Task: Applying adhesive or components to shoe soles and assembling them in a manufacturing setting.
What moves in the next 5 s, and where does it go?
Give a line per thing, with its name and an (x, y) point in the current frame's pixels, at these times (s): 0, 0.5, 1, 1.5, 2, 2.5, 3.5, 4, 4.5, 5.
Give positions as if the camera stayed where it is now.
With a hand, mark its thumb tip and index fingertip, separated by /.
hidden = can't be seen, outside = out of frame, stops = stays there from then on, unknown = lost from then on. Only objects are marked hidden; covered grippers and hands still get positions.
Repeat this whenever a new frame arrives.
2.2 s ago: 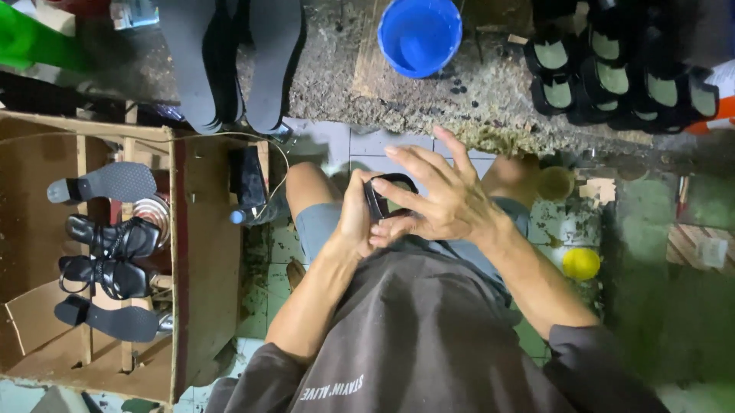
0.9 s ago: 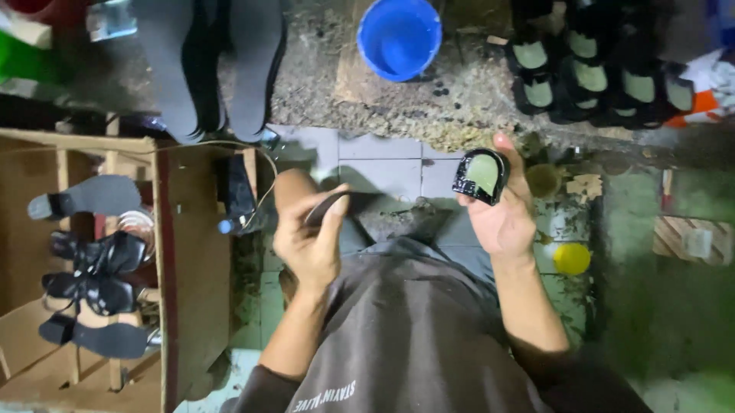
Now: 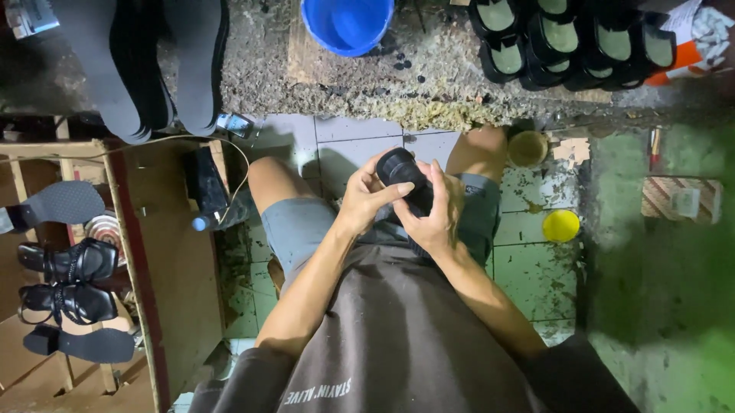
black block heel: (397, 170) (394, 169) (388, 172) (372, 152) (359, 136) (361, 148) hidden hidden hidden hidden
black rubber shoe sole: (416, 200) (411, 197) (405, 199) (391, 190) (373, 191) (376, 191) hidden hidden hidden hidden
left hand: (409, 187)/(397, 148) (402, 179)/(397, 155) (403, 181)/(393, 168) (380, 154)/(376, 147) (300, 129)/(354, 129) (296, 153)/(347, 139) (380, 272)/(392, 315) (36, 273)/(63, 263) outside (516, 343)/(541, 346)
right hand: (404, 185)/(435, 159) (394, 185)/(427, 156) (395, 189)/(422, 161) (397, 189)/(428, 146) (390, 192)/(414, 147) (370, 210)/(416, 149) unknown

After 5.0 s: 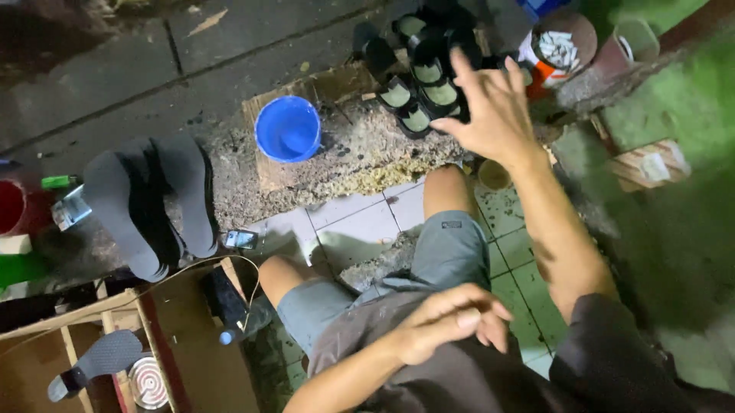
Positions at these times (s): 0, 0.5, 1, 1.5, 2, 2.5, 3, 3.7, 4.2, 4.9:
black block heel: (440, 95) (440, 95) (367, 182) (304, 260) (311, 255) (293, 247) (300, 246) (319, 259) (290, 244) (310, 253)
left hand: (479, 319)/(506, 317) (393, 252)/(394, 248) (365, 244)/(359, 230) (306, 269)/(296, 246) (320, 269)/(290, 251) (307, 261)/(265, 256) (312, 262)/(271, 248) (315, 285)/(303, 247) (254, 258)/(284, 234) (270, 241)/(306, 253)
right hand: (430, 127)/(453, 49) (422, 117)/(418, 45) (397, 102)/(386, 62) (311, 177)/(289, 145) (299, 114)/(303, 103) (283, 277)/(265, 238) (295, 280)/(269, 246) (318, 296)/(271, 273) (349, 270)/(301, 255) (333, 311)/(295, 283)

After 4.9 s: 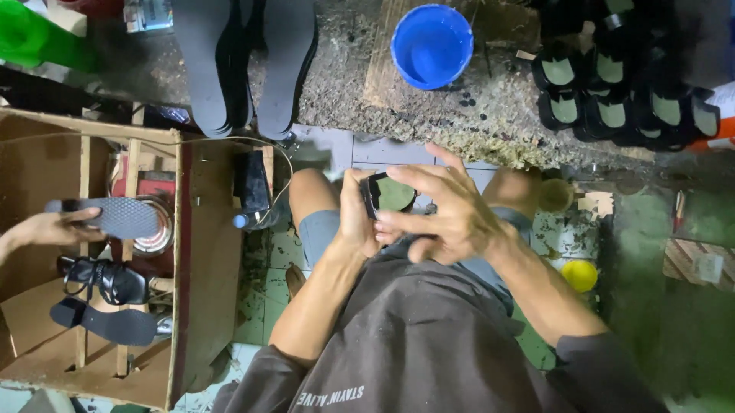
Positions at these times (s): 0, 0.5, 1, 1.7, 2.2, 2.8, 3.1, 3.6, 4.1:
black block heel: (389, 195) (404, 192) (440, 185) (514, 182) (455, 192) (444, 190) (444, 189) (438, 189) (437, 189)
black rubber shoe sole: (286, 60) (286, 60) (286, 60) (414, 205) (463, 223) (459, 217) (456, 216) (451, 215) (450, 215)
left hand: (368, 164)/(396, 195) (391, 152)/(415, 162) (296, 146)/(298, 125) (370, 169)/(371, 161) (445, 201)/(440, 165) (449, 205)/(442, 172) (447, 201)/(442, 171) (448, 199)/(441, 184) (448, 196)/(441, 187)
right hand: (419, 272)/(383, 222) (400, 213)/(449, 142) (433, 205)/(491, 142) (523, 207)/(558, 142) (451, 213)/(511, 185) (446, 206)/(486, 180) (442, 205)/(483, 177) (437, 207)/(474, 181) (437, 207)/(474, 182)

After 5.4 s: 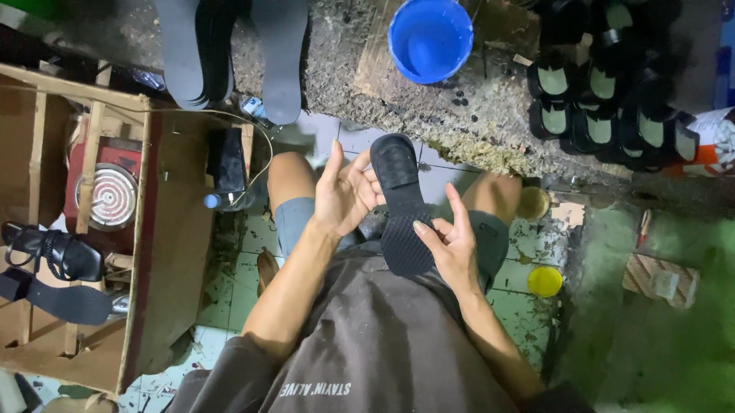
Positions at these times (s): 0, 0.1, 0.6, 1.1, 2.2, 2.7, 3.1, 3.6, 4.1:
black block heel: (394, 161) (393, 159) (393, 155) (392, 167) (415, 201) (409, 222) (414, 215) (410, 209) (394, 189)
black rubber shoe sole: (403, 209) (403, 209) (408, 207) (407, 206) (444, 228) (426, 248) (430, 242) (425, 236) (420, 224)
left hand: (330, 145)/(387, 145) (332, 145)/(386, 143) (339, 147)/(387, 145) (398, 200)/(383, 155) (434, 245)/(397, 165) (426, 242)/(413, 208) (430, 234)/(419, 205) (425, 227)/(415, 202) (413, 205)/(401, 186)
right hand: (418, 228)/(449, 187) (418, 229)/(452, 186) (424, 225)/(457, 185) (424, 225)/(457, 183) (436, 245)/(488, 179) (422, 233)/(473, 221) (431, 226)/(481, 212) (426, 220)/(472, 205) (406, 232)/(464, 194)

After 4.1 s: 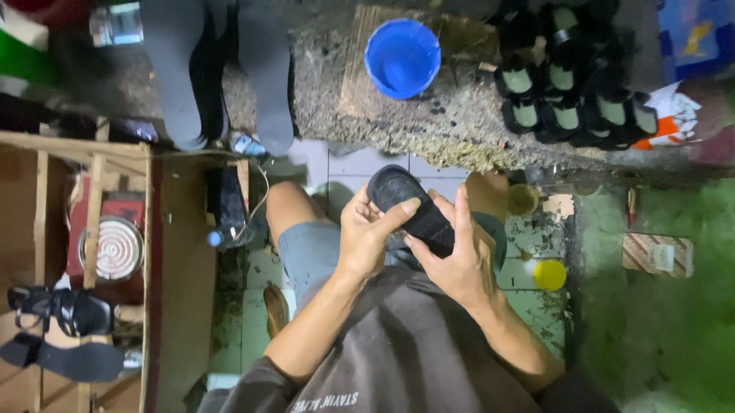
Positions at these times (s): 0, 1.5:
left hand: (414, 204)/(400, 189) (416, 232)/(411, 221)
right hand: (411, 230)/(459, 185) outside

